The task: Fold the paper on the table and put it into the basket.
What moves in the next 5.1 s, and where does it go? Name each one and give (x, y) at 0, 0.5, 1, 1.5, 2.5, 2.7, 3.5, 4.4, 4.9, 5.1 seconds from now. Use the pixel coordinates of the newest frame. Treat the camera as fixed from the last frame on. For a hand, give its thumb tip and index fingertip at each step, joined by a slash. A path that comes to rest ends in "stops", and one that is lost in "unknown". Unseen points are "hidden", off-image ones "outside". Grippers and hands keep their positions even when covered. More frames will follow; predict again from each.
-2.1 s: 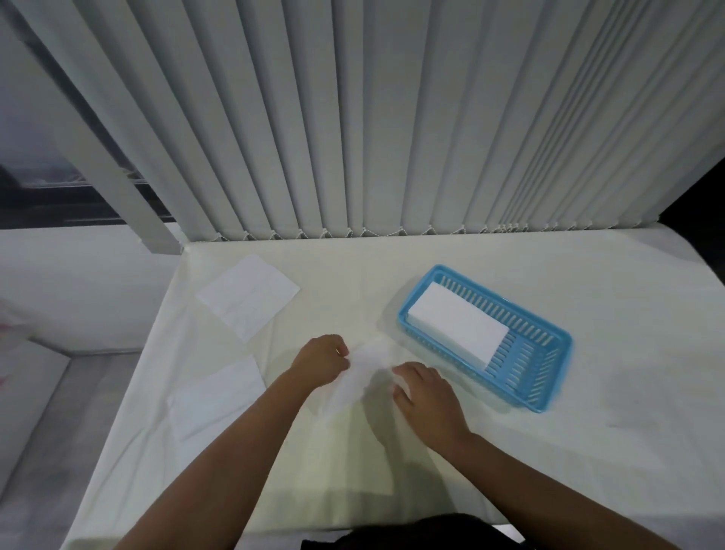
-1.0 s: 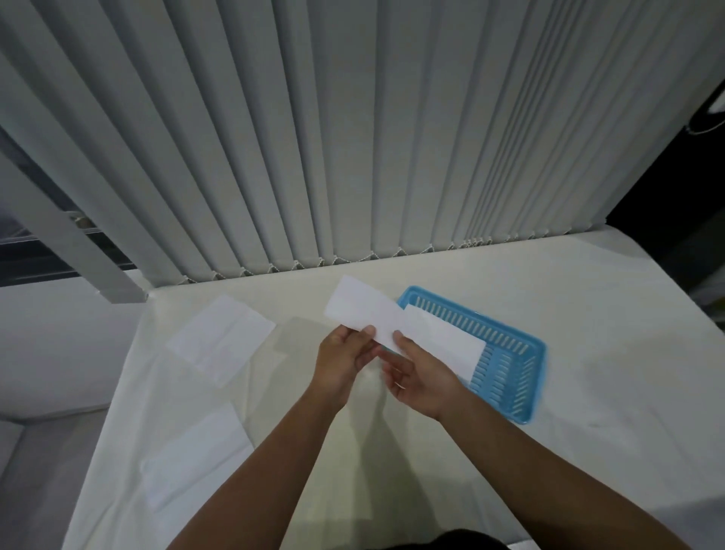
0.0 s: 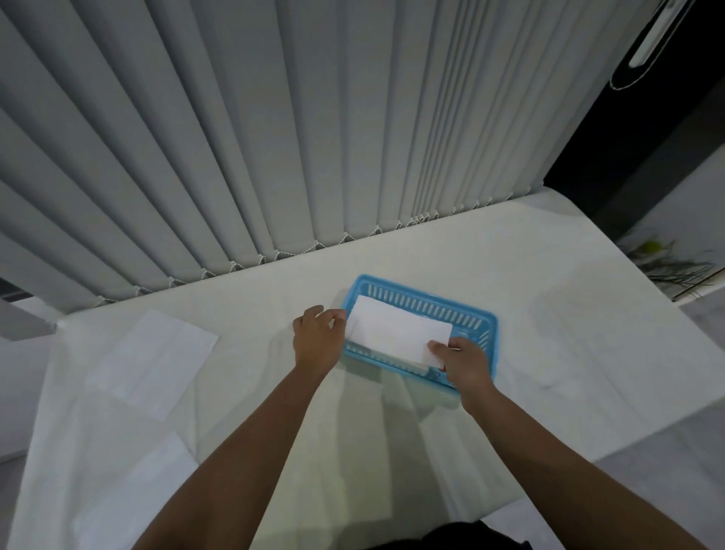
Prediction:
white paper sheet: (398, 331) (396, 329) (394, 327) (391, 327) (392, 329) (392, 329) (339, 343) (253, 388) (239, 397) (239, 397)
blue plastic basket: (419, 335) (419, 335) (419, 335) (419, 335) (419, 335) (419, 335) (366, 339) (287, 390) stops
left hand: (335, 316)/(347, 318) (327, 307)/(343, 307) (328, 310)/(346, 307) (327, 315)/(344, 307) (374, 335)/(362, 297) (345, 300)/(337, 289) (272, 332)/(295, 337) (190, 360)/(219, 363) (119, 463)/(116, 449) (92, 522)/(72, 498)
right hand: (432, 339)/(436, 350) (442, 334)/(438, 346) (440, 332)/(433, 342) (435, 333)/(429, 343) (407, 358)/(423, 322) (452, 339)/(478, 320) (416, 331)/(436, 323) (333, 405)/(378, 392) (240, 463)/(254, 408) (178, 501)/(181, 452)

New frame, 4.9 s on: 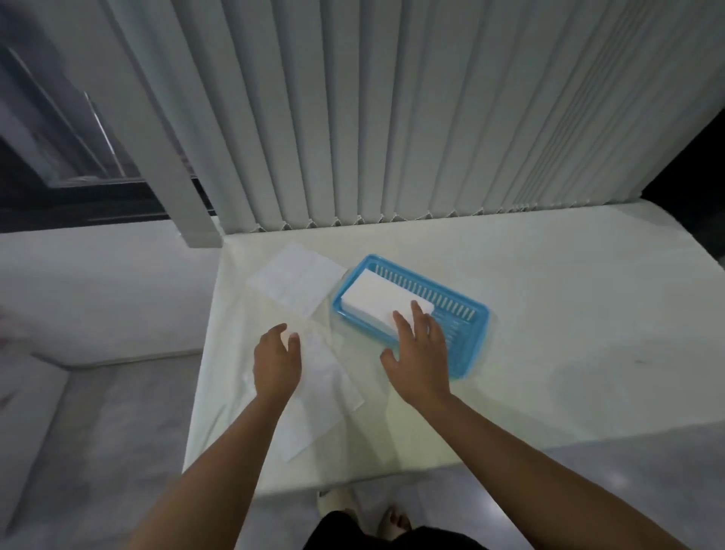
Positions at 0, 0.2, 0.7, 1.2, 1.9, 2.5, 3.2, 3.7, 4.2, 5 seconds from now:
white paper sheet: (312, 394) (312, 394) (301, 395) (294, 406) (295, 418) (285, 353) (336, 306) (389, 305) stops
left hand: (291, 333)/(282, 327) (265, 373)/(249, 355) (259, 372)/(257, 360) (273, 386)/(274, 391) (282, 390)/(285, 388) (276, 352)/(274, 342) (300, 291)/(305, 295) (328, 280)/(345, 279) (334, 282)/(346, 283) (333, 282)/(348, 284)
right hand: (387, 347)/(399, 311) (339, 364)/(337, 334) (312, 344)/(301, 328) (326, 373)/(321, 374) (312, 400)/(320, 369) (305, 375)/(298, 401) (369, 330)/(366, 341) (428, 320)/(428, 326) (426, 313)/(426, 317) (421, 311)/(421, 314)

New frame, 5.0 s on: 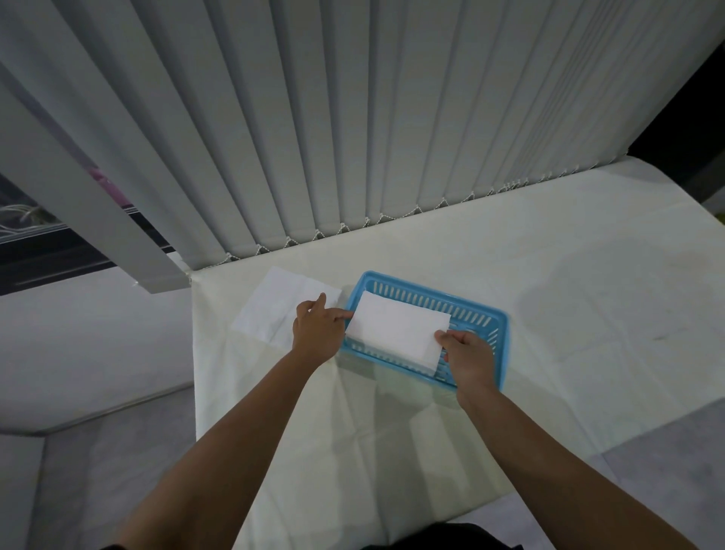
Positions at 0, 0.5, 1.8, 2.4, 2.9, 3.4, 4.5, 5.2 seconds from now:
white paper sheet: (279, 306) (279, 306) (279, 306) (279, 306) (286, 316) (300, 308) (284, 299) (307, 302)
left hand: (332, 312)/(349, 310) (333, 315)/(352, 312) (333, 298)/(311, 282) (253, 316)/(233, 304) (238, 314)/(244, 309) (293, 336)/(292, 322) (271, 300)/(271, 295) (268, 298)/(274, 297)
right hand: (439, 333)/(439, 336) (438, 334)/(441, 337) (393, 305)/(407, 271) (287, 282)/(284, 266) (277, 276)/(268, 275) (324, 283)/(310, 292) (301, 290)/(309, 312) (345, 299)/(346, 307)

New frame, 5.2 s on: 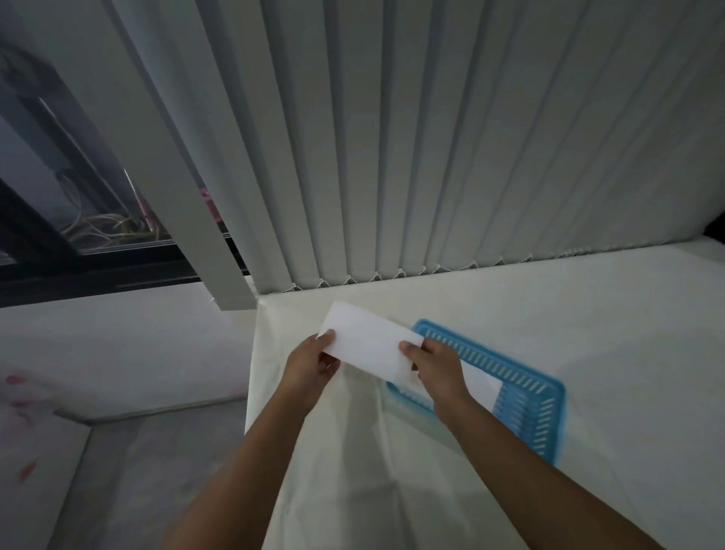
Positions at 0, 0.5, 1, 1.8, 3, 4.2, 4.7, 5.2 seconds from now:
white paper sheet: (369, 341) (447, 360) (456, 385) (452, 381) stops
left hand: (333, 332)/(338, 332) (393, 341)/(398, 343) (391, 353)/(398, 354) (381, 357)/(403, 354) (379, 358)/(400, 356) (395, 353)/(403, 331) (428, 381)/(416, 340) (410, 339)/(399, 325)
right hand: (404, 344)/(403, 352) (471, 371)/(478, 387) (494, 403)/(502, 414) (494, 393)/(496, 402) (489, 390)/(494, 399) (504, 392)/(503, 394) (459, 402)/(483, 371) (532, 411)/(570, 412)

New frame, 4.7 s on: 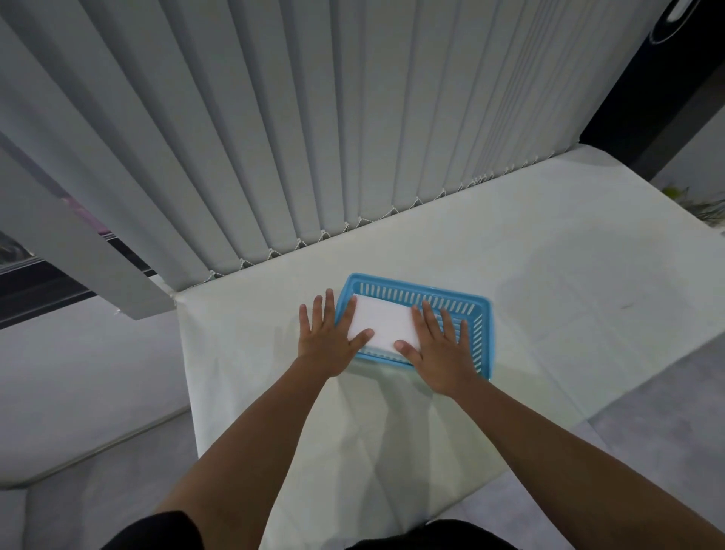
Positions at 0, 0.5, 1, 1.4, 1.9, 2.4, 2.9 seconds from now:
white paper sheet: (384, 324) (384, 324) (394, 317) (455, 269) (534, 201) (547, 186) (546, 186)
blue plastic basket: (412, 328) (412, 328) (415, 320) (468, 270) (538, 201) (549, 187) (551, 185)
left hand: (368, 330)/(349, 295) (342, 296)/(331, 285) (345, 296)/(343, 289) (403, 253)/(395, 249) (492, 200)/(472, 201) (517, 187)/(494, 189) (517, 184)/(492, 189)
right hand: (400, 342)/(418, 307) (465, 330)/(496, 322) (473, 322)/(484, 320) (525, 265)/(530, 266) (588, 179)/(588, 185) (588, 159)/(585, 168) (592, 160)/(598, 159)

